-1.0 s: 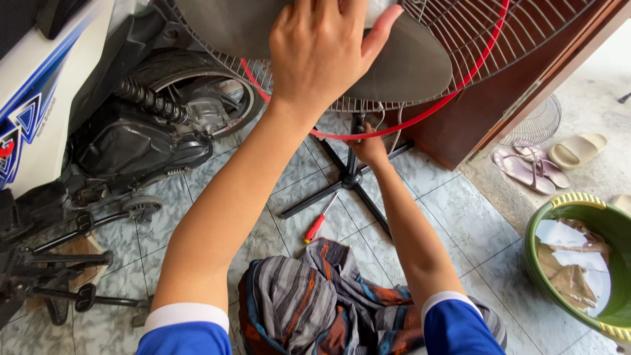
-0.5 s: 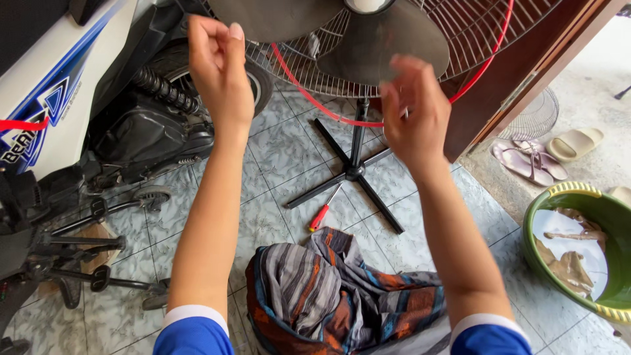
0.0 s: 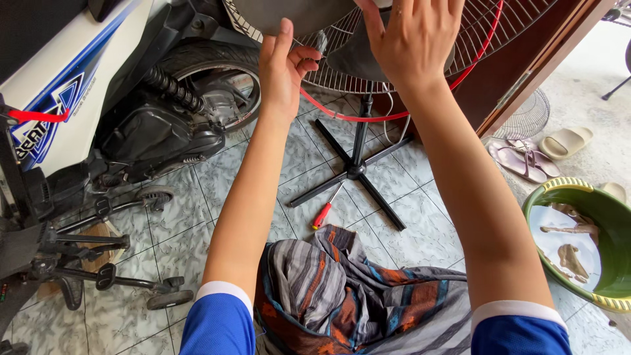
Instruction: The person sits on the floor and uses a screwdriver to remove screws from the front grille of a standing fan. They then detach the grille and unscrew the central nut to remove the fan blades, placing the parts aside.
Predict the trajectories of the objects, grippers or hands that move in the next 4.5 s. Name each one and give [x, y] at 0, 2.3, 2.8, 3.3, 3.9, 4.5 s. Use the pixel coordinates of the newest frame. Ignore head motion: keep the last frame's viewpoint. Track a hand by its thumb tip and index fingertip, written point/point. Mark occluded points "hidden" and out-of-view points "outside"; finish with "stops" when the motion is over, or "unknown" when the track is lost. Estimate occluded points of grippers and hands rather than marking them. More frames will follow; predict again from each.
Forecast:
grey plastic fan blades: [340, 20] [346, 29] [365, 26] [365, 23] [369, 24] [369, 28]
white plastic blade nut: [382, 3] hidden hidden [396, 13] stops
left hand: [285, 27]/[297, 23] [361, 20]/[380, 47] [342, 15]/[379, 29] [349, 14]/[385, 45] [352, 15]/[387, 36] [355, 16]/[386, 33]

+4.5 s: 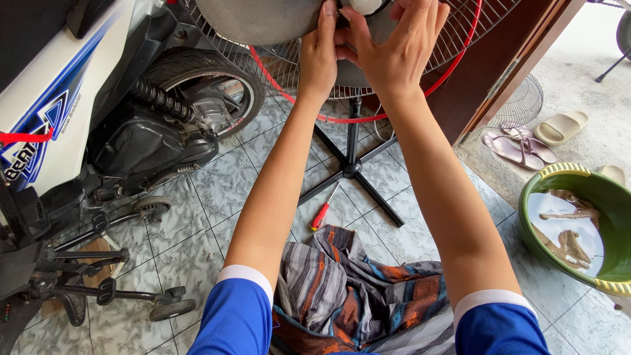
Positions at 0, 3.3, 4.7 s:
grey plastic fan blades: [342, 20] [357, 31] [356, 25]
left hand: [326, 10]/[361, 23] outside/[361, 47] outside/[347, 34]

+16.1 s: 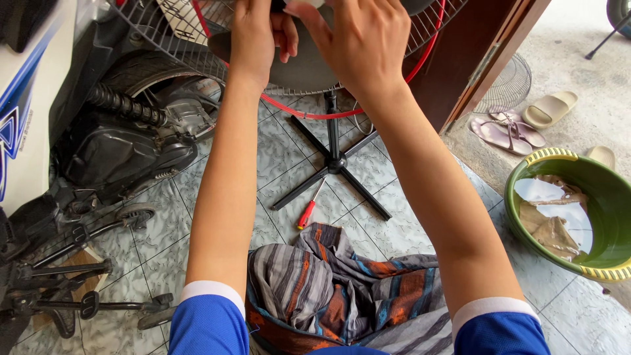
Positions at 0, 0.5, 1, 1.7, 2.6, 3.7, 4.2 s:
grey plastic fan blades: [306, 28] [304, 27] [304, 27] [309, 27] [315, 26] [320, 23] [334, 44]
white plastic blade nut: [311, 2] [305, 4] [305, 5] [355, 33] hidden hidden hidden
left hand: outside/[282, 5] outside/[281, 7] outside/[283, 11] outside/[292, 13] outside/[293, 0] [299, 3]/[308, 3] [310, 59]/[325, 66]
right hand: [294, 12]/outside [291, 17]/outside [292, 13]/outside [356, 38]/[347, 16] outside/[339, 2] outside [340, 45]/[350, 54]

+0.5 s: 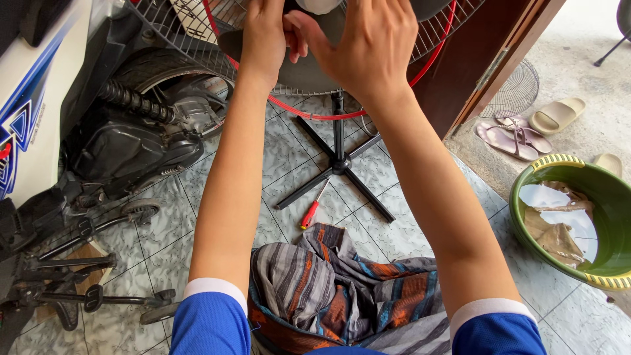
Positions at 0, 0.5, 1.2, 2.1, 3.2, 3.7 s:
grey plastic fan blades: [315, 28] [315, 28] [321, 28] [326, 28] [332, 25] [346, 45]
white plastic blade nut: [318, 5] [319, 6] [367, 35] hidden hidden hidden
left hand: outside/[294, 7] outside/[296, 12] [308, 0]/[305, 14] outside/[305, 1] [312, 4]/[321, 5] [321, 60]/[335, 67]
right hand: [304, 18]/outside [305, 14]/outside [368, 40]/[359, 18] outside/[351, 4] outside [351, 47]/[360, 56]

